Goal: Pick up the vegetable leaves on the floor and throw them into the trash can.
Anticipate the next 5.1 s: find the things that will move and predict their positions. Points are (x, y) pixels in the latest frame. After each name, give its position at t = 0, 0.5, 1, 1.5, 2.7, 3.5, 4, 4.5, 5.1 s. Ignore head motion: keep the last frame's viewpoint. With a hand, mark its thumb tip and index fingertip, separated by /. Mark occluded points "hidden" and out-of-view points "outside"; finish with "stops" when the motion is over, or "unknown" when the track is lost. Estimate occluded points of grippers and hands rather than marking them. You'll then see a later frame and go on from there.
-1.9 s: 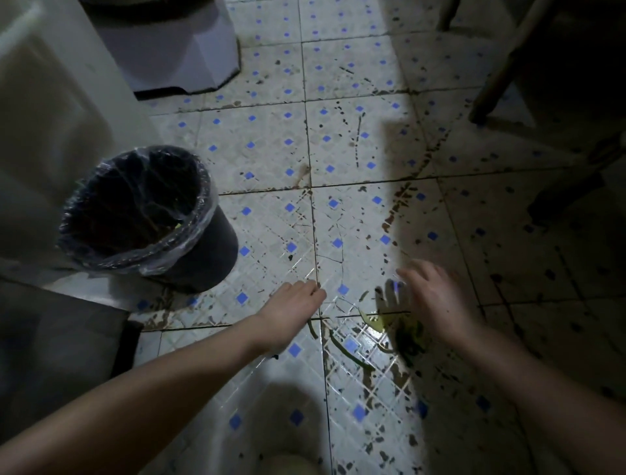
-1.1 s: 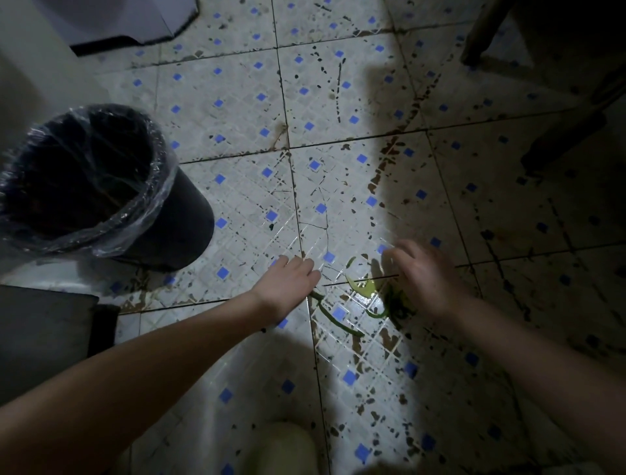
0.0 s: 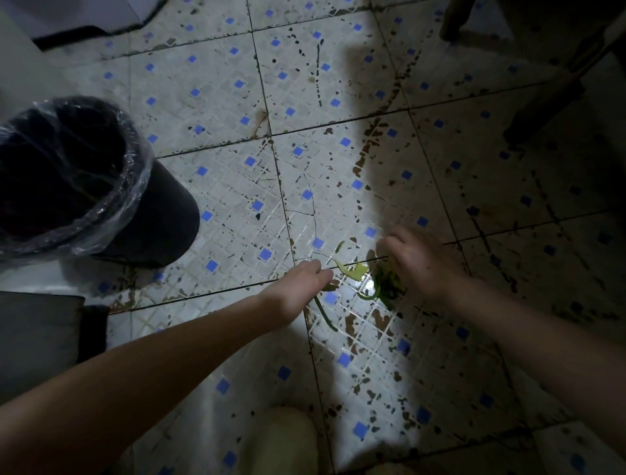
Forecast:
long green vegetable strips: (322, 309) (303, 269) (298, 269) (289, 269) (320, 277) (308, 274) (283, 229) (173, 168) hidden
bunch of dark green vegetable leaves: (384, 284) (365, 279) (347, 270) (336, 255) (373, 290) (371, 267) (365, 199) (293, 142) (113, 128)
left hand: (313, 283)/(329, 277) (291, 256)/(307, 245) (284, 258)/(300, 246) (281, 259)/(291, 255) (297, 270)/(327, 252) (293, 266)/(314, 248) (261, 232)/(289, 205) (147, 157)/(187, 134) (24, 197)/(42, 170)
right hand: (395, 257)/(385, 246) (374, 269)/(352, 256) (357, 262)/(341, 259) (352, 252)/(338, 249) (385, 286)/(378, 288) (386, 263)/(382, 267) (367, 200)/(372, 204) (293, 136)/(308, 142) (114, 122)/(123, 125)

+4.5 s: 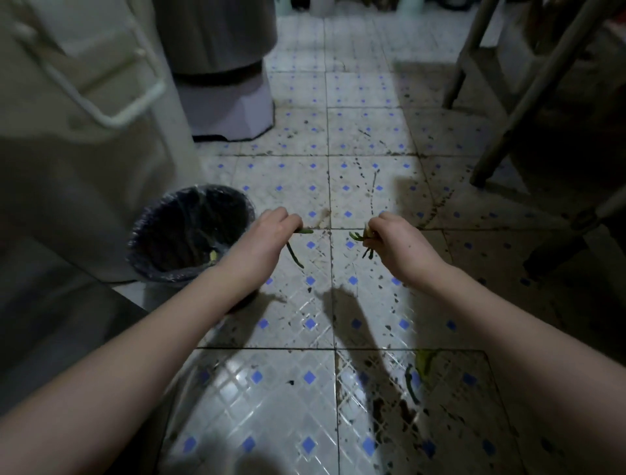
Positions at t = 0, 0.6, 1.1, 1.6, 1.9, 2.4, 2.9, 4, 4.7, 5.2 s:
bunch of dark green vegetable leaves: (365, 242) (258, 213) (213, 222) hidden hidden hidden hidden hidden hidden hidden
pale leaf and green stem scraps: (418, 371) (418, 371) (418, 371) (418, 371) (418, 371) (418, 371) (418, 371) (424, 366) (337, 326) (271, 335)
left hand: (268, 234)/(297, 224) (182, 243)/(197, 228) (143, 269)/(161, 233) (188, 246)/(201, 221) (269, 244)/(281, 224) (362, 300)/(378, 278) (379, 356)/(403, 347) (399, 362)/(422, 363) (325, 330)/(334, 322) (252, 341)/(264, 330)
right hand: (366, 238)/(377, 245) (257, 209)/(265, 213) (217, 222)/(213, 225) (277, 239)/(260, 220) (353, 259)/(336, 234) (445, 323)/(435, 299) (483, 377)/(460, 338) (460, 379)/(449, 362) (394, 350)/(378, 333) (324, 358)/(318, 355)

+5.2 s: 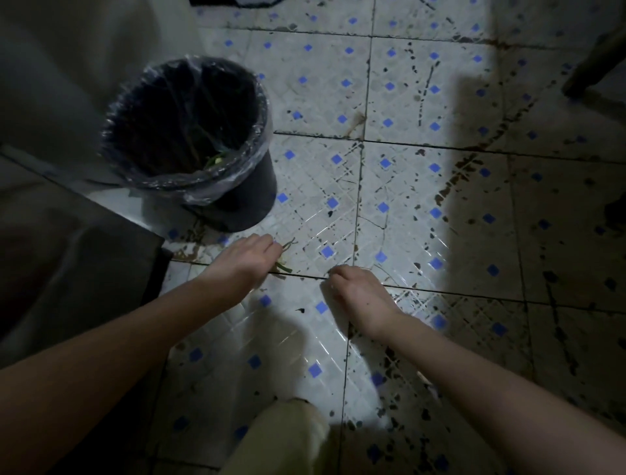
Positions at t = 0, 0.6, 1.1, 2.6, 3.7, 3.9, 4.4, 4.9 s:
pale leaf and green stem scraps: (282, 262) (255, 269) (261, 264) (283, 253) (286, 249) (287, 248) (307, 216) (282, 164)
left hand: (260, 266)/(274, 256) (222, 276)/(249, 262) (231, 266)/(255, 253) (249, 256)/(270, 249) (255, 252)/(277, 241) (260, 246)/(283, 238) (276, 223)/(300, 204) (241, 168)/(255, 149)
right hand: (340, 292)/(334, 287) (299, 308)/(295, 305) (317, 255)/(316, 256) (373, 215)/(362, 213) (343, 219)/(335, 216) (347, 209)/(347, 213) (373, 181)/(363, 183) (349, 134)/(337, 137)

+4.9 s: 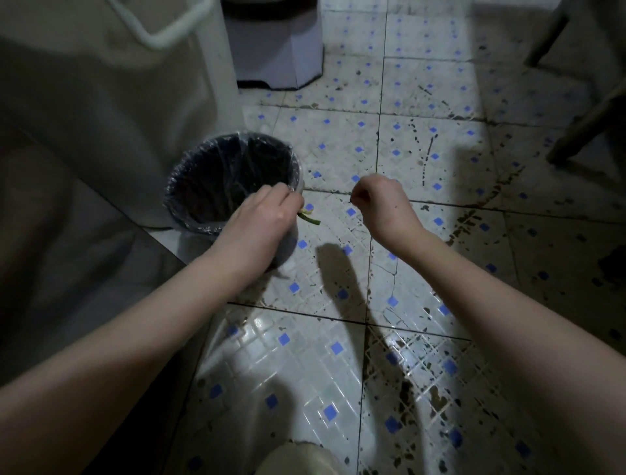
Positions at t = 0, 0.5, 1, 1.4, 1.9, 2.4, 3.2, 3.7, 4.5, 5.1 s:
pale leaf and green stem scraps: (306, 215) (242, 190) (245, 216) (245, 216) (245, 216) (245, 216) (245, 216) (245, 216) (245, 216) hidden
left hand: (280, 219)/(292, 204) (206, 207)/(224, 190) (173, 234)/(200, 192) (192, 225)/(216, 189) (259, 203)/(273, 171) (349, 203)/(362, 185) (392, 191)/(406, 177) outside unknown
right hand: (365, 194)/(355, 196) (280, 164)/(276, 165) (266, 180)/(248, 172) (282, 180)/(268, 175) (335, 202)/(326, 187) (428, 234)/(415, 209) (522, 272)/(502, 232) unknown

